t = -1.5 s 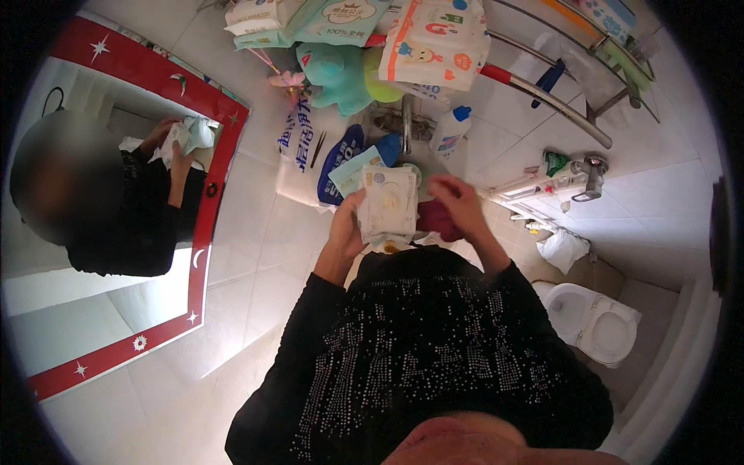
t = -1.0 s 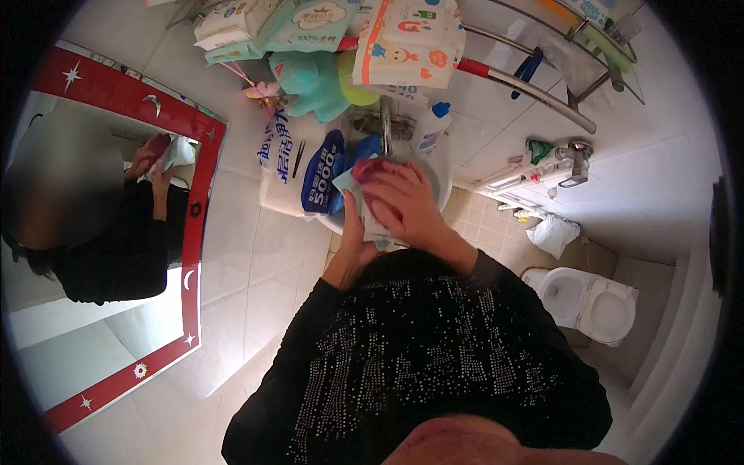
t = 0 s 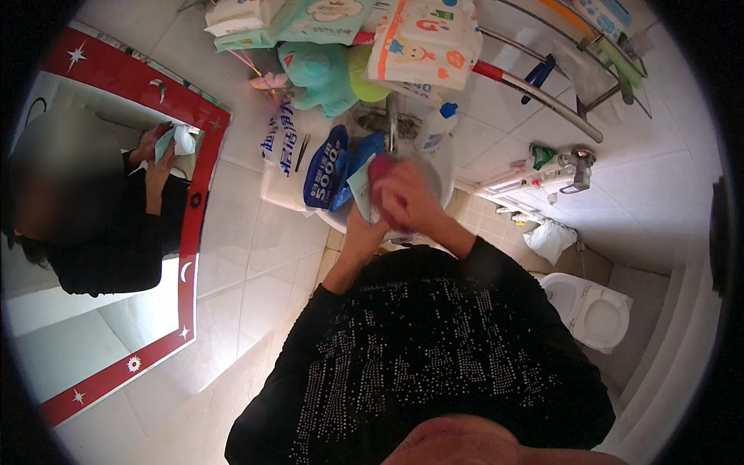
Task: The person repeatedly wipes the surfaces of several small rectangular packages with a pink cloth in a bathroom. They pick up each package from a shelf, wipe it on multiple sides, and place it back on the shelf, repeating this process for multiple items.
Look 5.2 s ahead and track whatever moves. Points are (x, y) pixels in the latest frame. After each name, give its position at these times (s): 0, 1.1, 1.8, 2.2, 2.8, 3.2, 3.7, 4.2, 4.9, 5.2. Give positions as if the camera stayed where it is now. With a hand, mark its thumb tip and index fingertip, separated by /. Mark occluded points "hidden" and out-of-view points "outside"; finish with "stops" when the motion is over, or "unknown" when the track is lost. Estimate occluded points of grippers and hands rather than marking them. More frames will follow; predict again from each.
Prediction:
dark pink cloth: (385, 186) (395, 223) (410, 216) (459, 202) (451, 217) (447, 219) (437, 223) (432, 218) (432, 193) (416, 206)
small white tissue pack: (378, 203) (352, 177) (361, 176) (438, 163) (422, 184) (414, 187) (404, 191) (401, 188) (396, 222) (386, 222)
mint green wipes packet: (362, 191) (308, 194) (315, 207) (358, 210) (364, 206) (298, 175) (324, 173) (399, 189) stops
left hand: (393, 211)/(381, 184) (346, 184)/(334, 168) (351, 187)/(339, 171) (349, 194)/(351, 186) (355, 195)/(335, 183) (304, 153)/(276, 128) (311, 153)/(307, 139) (340, 177)/(342, 162) (396, 217)/(397, 206) (383, 206)/(384, 198)
right hand: (390, 191)/(384, 182) (406, 207)/(401, 187) (410, 192)/(401, 179) (460, 171)/(452, 159) (451, 188)/(445, 177) (444, 188)/(437, 178) (433, 191)/(428, 185) (429, 188)/(424, 182) (428, 187)/(418, 173) (412, 212)/(404, 192)

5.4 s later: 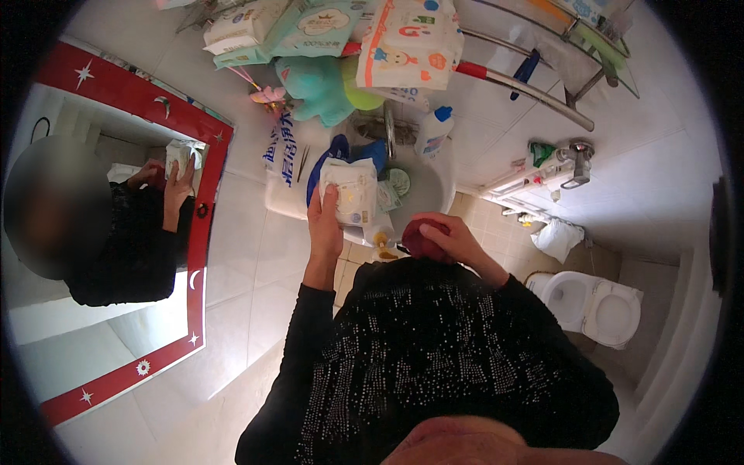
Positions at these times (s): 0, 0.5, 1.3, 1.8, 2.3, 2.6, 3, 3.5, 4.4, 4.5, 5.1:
dark pink cloth: (424, 237) (414, 171) (378, 196) (419, 190) (421, 217) (423, 205) (393, 186) (388, 202) (415, 207) (420, 204) (412, 216)
small white tissue pack: (349, 193) (396, 211) (363, 223) (370, 210) (385, 208) (387, 203) (364, 202) (351, 199) (379, 217) (378, 215) (373, 213)
left hand: (334, 189)/(340, 177) (367, 194)/(391, 184) (343, 198)/(373, 181) (339, 195)/(373, 181) (353, 190)/(377, 176) (359, 196)/(369, 184) (355, 194)/(360, 185) (335, 193)/(350, 183) (383, 215)/(363, 193) (383, 215)/(363, 193) (378, 216)/(357, 198)
right hand: (423, 227)/(414, 213) (426, 157)/(411, 148) (381, 226)/(368, 205) (418, 182)/(409, 169) (413, 179)/(394, 185) (412, 182)/(405, 177) (392, 208)/(383, 187) (393, 223)/(381, 209) (403, 196)/(398, 187) (407, 191)/(402, 182) (408, 206)/(403, 199)

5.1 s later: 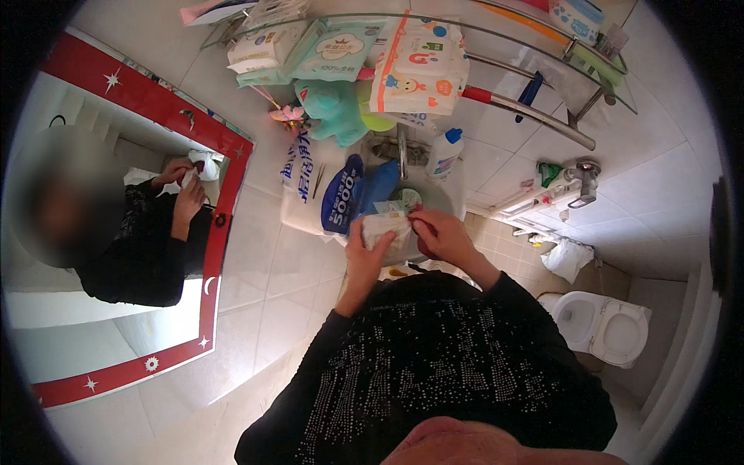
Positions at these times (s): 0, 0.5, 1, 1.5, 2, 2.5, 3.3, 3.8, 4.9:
dark pink cloth: (423, 235) (424, 231) (419, 225) (414, 230) (402, 218) (421, 212) (411, 245) (394, 213) (396, 230)
small white tissue pack: (386, 230) (398, 239) (404, 244) (396, 244) (389, 237) (393, 230) (361, 214) (368, 215) (362, 209)
left hand: (390, 234)/(371, 215) (391, 225)/(385, 212) (409, 239)/(396, 216) (404, 239)/(394, 214) (384, 223)/(392, 213) (365, 217)/(390, 208) (342, 213)/(357, 197) (351, 213)/(367, 202) (345, 210)/(349, 201)
right hand: (419, 225)/(415, 218) (415, 204)/(403, 204) (414, 207)/(403, 209) (412, 210)/(401, 212) (408, 220)/(396, 212) (421, 189)/(408, 188) (414, 219)/(401, 217) (404, 232)/(393, 218) (401, 240)/(391, 232)

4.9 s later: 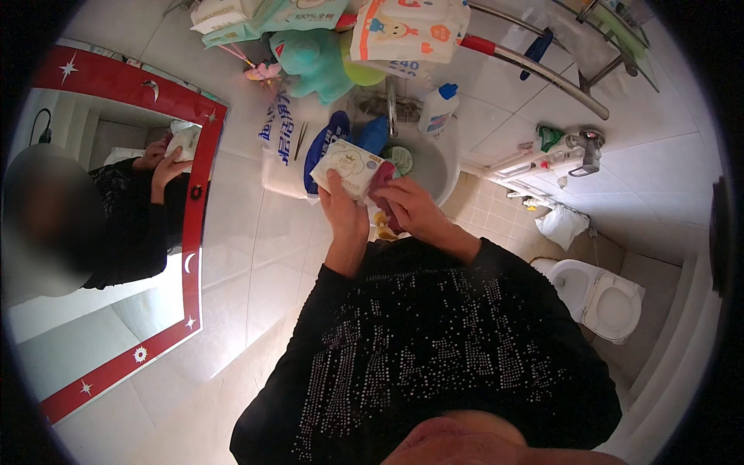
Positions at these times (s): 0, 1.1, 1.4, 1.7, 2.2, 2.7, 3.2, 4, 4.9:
dark pink cloth: (385, 192) (391, 179) (406, 185) (361, 187) (384, 191) (445, 233) (466, 209) (472, 203) (429, 206)
small white tissue pack: (348, 170) (350, 174) (348, 187) (359, 195) (377, 208) (410, 202) (456, 168) (450, 150) (450, 150)
mint green wipes packet: hidden hidden (381, 171) (381, 171) (381, 171) (381, 171) (381, 171) (379, 178) (389, 186)
left hand: (329, 172)/(334, 162) (330, 175)/(342, 162) (331, 187)/(344, 174) (361, 196)/(370, 185) (366, 200)/(379, 191) (391, 196)/(395, 188) (381, 180)/(370, 179) (371, 188)/(368, 190) (368, 184)/(373, 170)
right hand: (390, 203)/(379, 194) (394, 190)/(387, 183) (399, 182)/(392, 168) (376, 204)/(364, 194) (402, 204)/(392, 192) (440, 206)/(429, 209) (467, 180)/(459, 189) (462, 174)/(460, 193) (423, 179)/(415, 171)

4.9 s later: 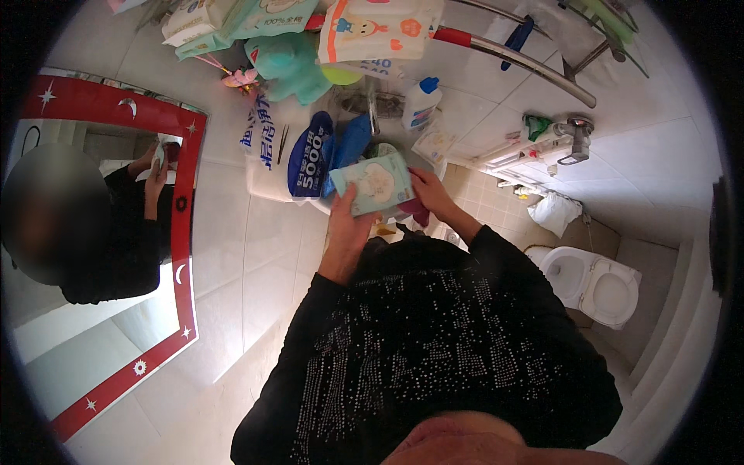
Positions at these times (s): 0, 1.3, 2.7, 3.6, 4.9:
dark pink cloth: (416, 202) (373, 194) (344, 208) (386, 166) (324, 189)
mint green wipes packet: (373, 185) (351, 195) (338, 176) (345, 187) (351, 191)
left hand: (352, 184)/(356, 169) (319, 186)/(357, 171) (309, 177)/(352, 158) (329, 178)/(349, 165) (326, 176)/(349, 166)
right hand: (408, 175)/(400, 168) (384, 213)/(376, 197) (365, 228)/(351, 219) (385, 137)/(374, 132) (345, 213)/(325, 204)

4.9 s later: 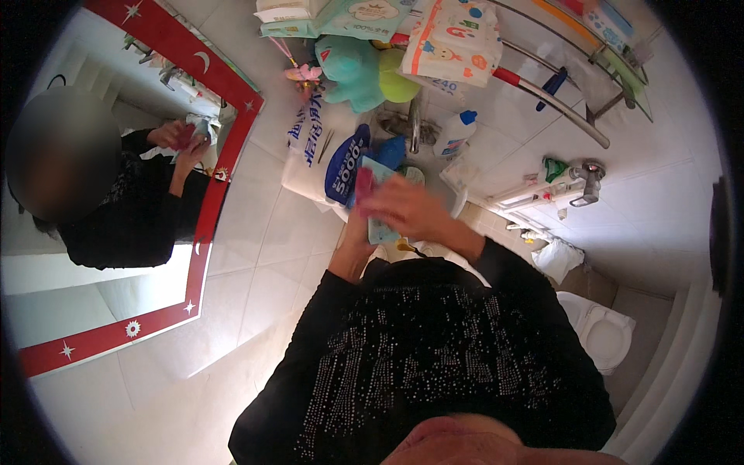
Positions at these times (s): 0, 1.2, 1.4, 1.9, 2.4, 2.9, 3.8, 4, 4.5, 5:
dark pink cloth: (366, 189) (415, 168) (369, 179) (427, 201) (520, 213) (525, 162) (473, 216) (463, 217) (427, 207) (386, 152)
mint green wipes packet: (381, 202) (387, 195) (382, 169) (368, 181) (519, 129) (523, 84) (535, 77) stops
mint green wipes packet: (370, 16) (370, 16) (370, 16) (370, 16) (370, 16) (370, 16) (355, 19) (330, 46) (382, 189) (383, 206)
left hand: (363, 182)/(386, 177) (373, 187)/(386, 180) (366, 181)/(381, 170) (344, 173)/(351, 160) (483, 159)/(479, 121) (411, 162)/(426, 161) (351, 30)/(350, 47) (327, 86)/(324, 84) (310, 206)/(344, 184) (345, 188)/(376, 180)
right hand: (381, 216)/(365, 204) (411, 172)/(410, 155) (380, 201)/(370, 177) (423, 191)/(418, 180) (521, 178)/(504, 171) (546, 116)/(525, 114) (494, 191)/(475, 196) (479, 192)/(461, 199) (402, 182)/(392, 182) (394, 182)/(388, 168)

